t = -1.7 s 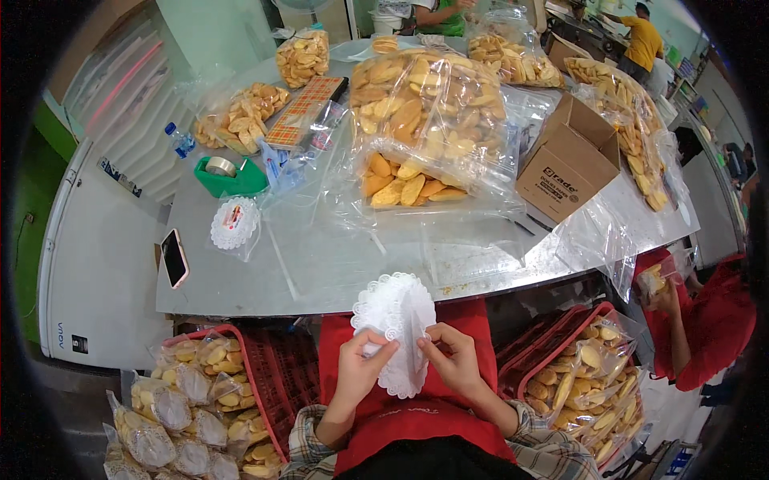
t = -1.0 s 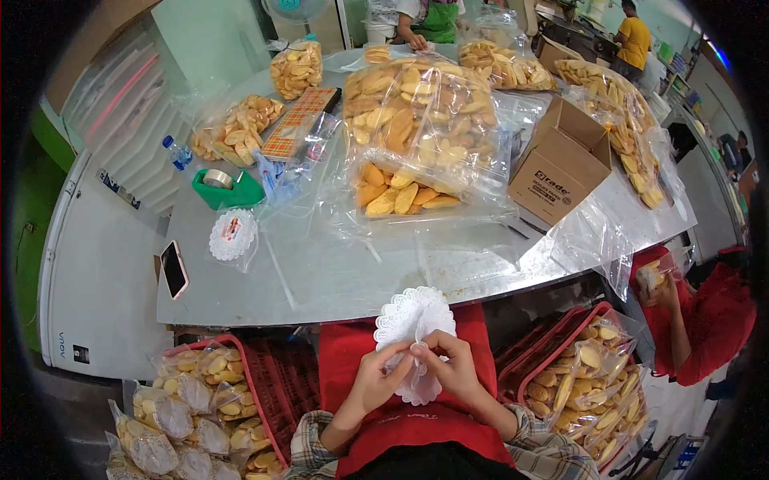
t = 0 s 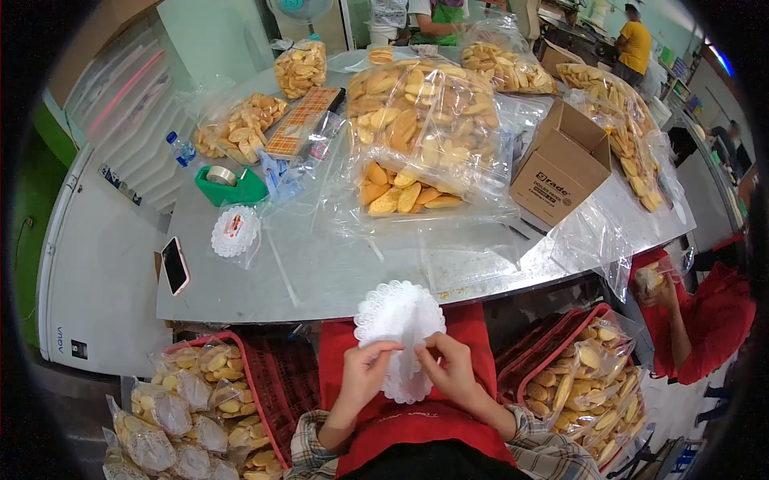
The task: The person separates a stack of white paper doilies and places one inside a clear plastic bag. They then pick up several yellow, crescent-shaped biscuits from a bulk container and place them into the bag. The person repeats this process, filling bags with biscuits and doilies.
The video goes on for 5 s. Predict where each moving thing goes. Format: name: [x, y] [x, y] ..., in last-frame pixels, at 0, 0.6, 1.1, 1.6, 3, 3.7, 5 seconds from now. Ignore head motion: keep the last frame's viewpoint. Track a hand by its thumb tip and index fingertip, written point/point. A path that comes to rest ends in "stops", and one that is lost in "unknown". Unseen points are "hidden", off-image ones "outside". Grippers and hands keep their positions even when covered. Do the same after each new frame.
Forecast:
left hand: [385, 351]/[395, 342] [402, 351]/[407, 340] [404, 351]/[405, 344] [393, 349]/[394, 354] [378, 345]/[353, 299] [356, 346]/[326, 316] [353, 344]/[366, 332]
right hand: [420, 351]/[424, 349] [417, 346]/[417, 339] [416, 350]/[418, 348] [410, 355]/[412, 354] [426, 364]/[429, 354] [419, 364]/[408, 334] [419, 348]/[418, 332]

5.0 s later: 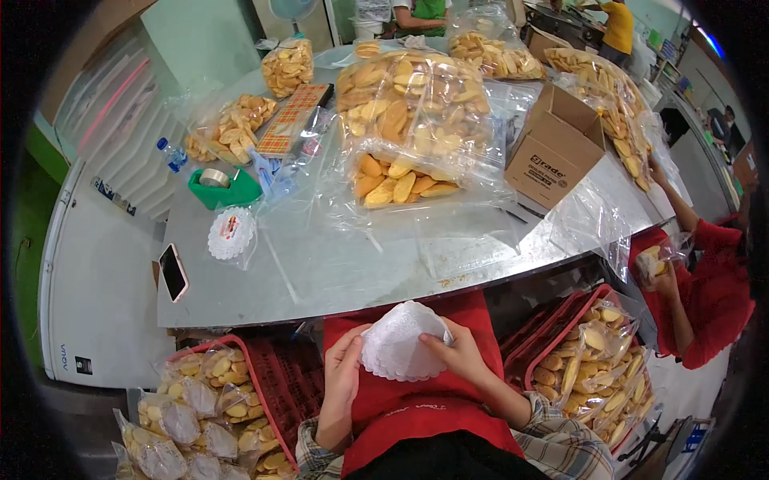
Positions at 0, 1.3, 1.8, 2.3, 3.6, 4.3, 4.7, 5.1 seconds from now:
left hand: [357, 338]/[369, 326] [361, 335]/[370, 321] [357, 336]/[371, 329] [368, 341]/[372, 327] [364, 341]/[366, 341] [369, 348]/[372, 346] stops
right hand: [423, 338]/[421, 322] [425, 334]/[424, 320] [421, 341]/[418, 326] [427, 339]/[422, 324] [430, 329]/[427, 316] stops

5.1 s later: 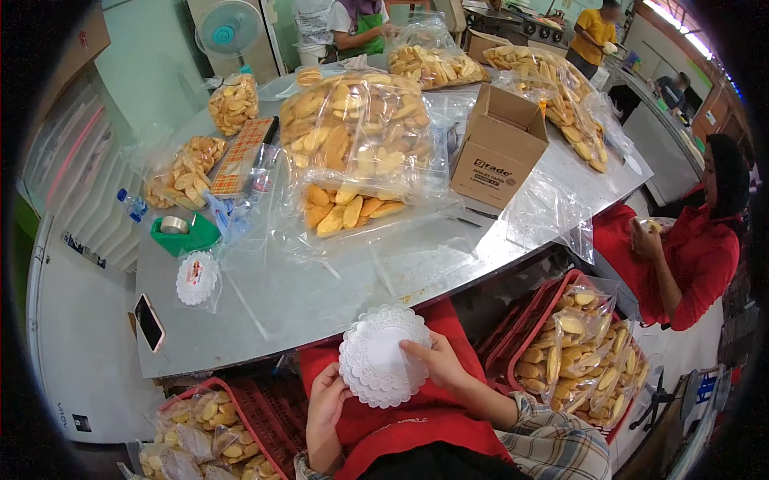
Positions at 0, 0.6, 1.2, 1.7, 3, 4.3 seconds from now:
stack of white paper doilies: [384, 356] [377, 354] [373, 354] [372, 356] [554, 219] [498, 114]
left hand: [344, 371]/[349, 366] [334, 363]/[342, 357] [322, 358]/[335, 347] [332, 362]/[329, 349] outside [300, 386]/[306, 371]
right hand: [404, 344]/[397, 332] [397, 350]/[389, 337] [392, 351]/[386, 341] [389, 355]/[382, 343] [572, 224]/[575, 212] [509, 116]/[517, 117]

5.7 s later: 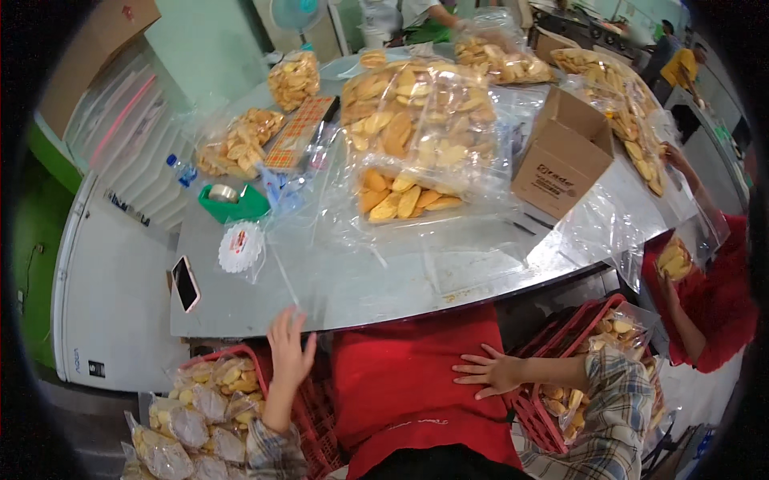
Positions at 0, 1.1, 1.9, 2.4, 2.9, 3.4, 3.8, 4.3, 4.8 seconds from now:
clear plastic bag: hidden [264, 228] [384, 332] [398, 292] [458, 299] [392, 337] [412, 333] [424, 351] [432, 347]
left hand: [308, 337]/[299, 314] [234, 256]/[230, 247] [398, 338]/[390, 339] [446, 373]/[442, 372] [395, 382]/[396, 367] [294, 337]/[294, 310] [294, 318]/[316, 280] [361, 314]/[375, 302] [363, 328]/[372, 301]
right hand: [476, 399]/[453, 382] [455, 384]/[449, 357] [401, 362]/[386, 350] [415, 322]/[400, 294] [450, 320]/[484, 264] [399, 364]/[373, 356] [409, 370]/[380, 357] [369, 308]/[389, 285] [364, 314]/[399, 289]

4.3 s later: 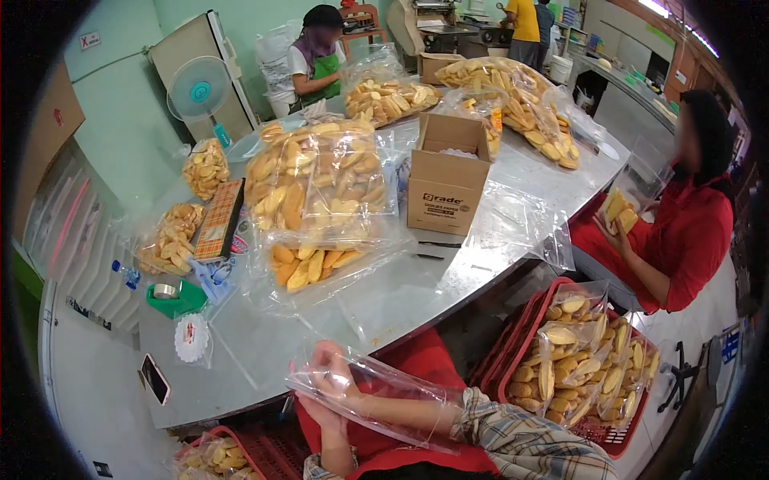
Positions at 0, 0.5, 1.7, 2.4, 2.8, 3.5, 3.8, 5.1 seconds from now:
clear plastic bag: [370, 394] [376, 388] [375, 392] [368, 393] [370, 396] [294, 418] [287, 420] [254, 434]
left hand: [304, 375]/[315, 361] [306, 387]/[310, 362] [309, 388]/[304, 364] [308, 393]/[304, 368] [293, 396]/[294, 369] [222, 438]/[222, 418] [219, 439]/[219, 419] [217, 448]/[207, 433]
right hand: [306, 368]/[317, 344] [305, 374]/[329, 345] [306, 376]/[324, 346] [308, 382]/[315, 353] [313, 384]/[309, 355] [423, 410]/[409, 396] [431, 406]/[414, 394] [445, 398]/[429, 386]

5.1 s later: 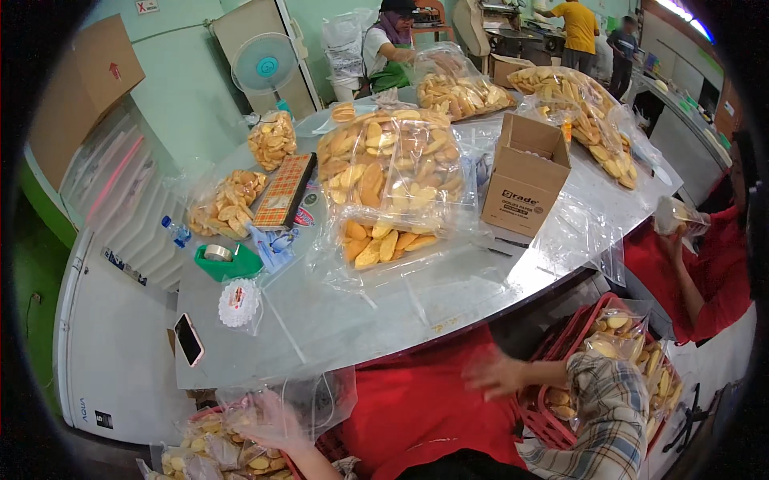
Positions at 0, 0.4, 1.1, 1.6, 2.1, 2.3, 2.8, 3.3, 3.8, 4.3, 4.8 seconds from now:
clear plastic bag: [288, 408] [292, 408] [294, 398] [299, 406] [303, 399] [297, 406] [293, 408] [294, 407] [282, 412] stops
left hand: [246, 417]/[237, 400] [235, 423]/[235, 395] [253, 396]/[233, 388] [268, 386]/[246, 384] [275, 379]/[246, 380] [276, 379]/[241, 385] [273, 389]/[243, 394] [272, 384]/[241, 387] [261, 392]/[242, 388] [265, 383]/[249, 378] [268, 389]/[238, 392]
right hand: [488, 395]/[474, 382] [484, 375]/[479, 354] [484, 378]/[475, 360] [422, 330]/[421, 304] [413, 318]/[420, 293] [423, 326]/[427, 307] [467, 365]/[463, 353] [476, 414]/[457, 397] [501, 378]/[489, 368] [523, 157]/[523, 148] [512, 183]/[512, 182]

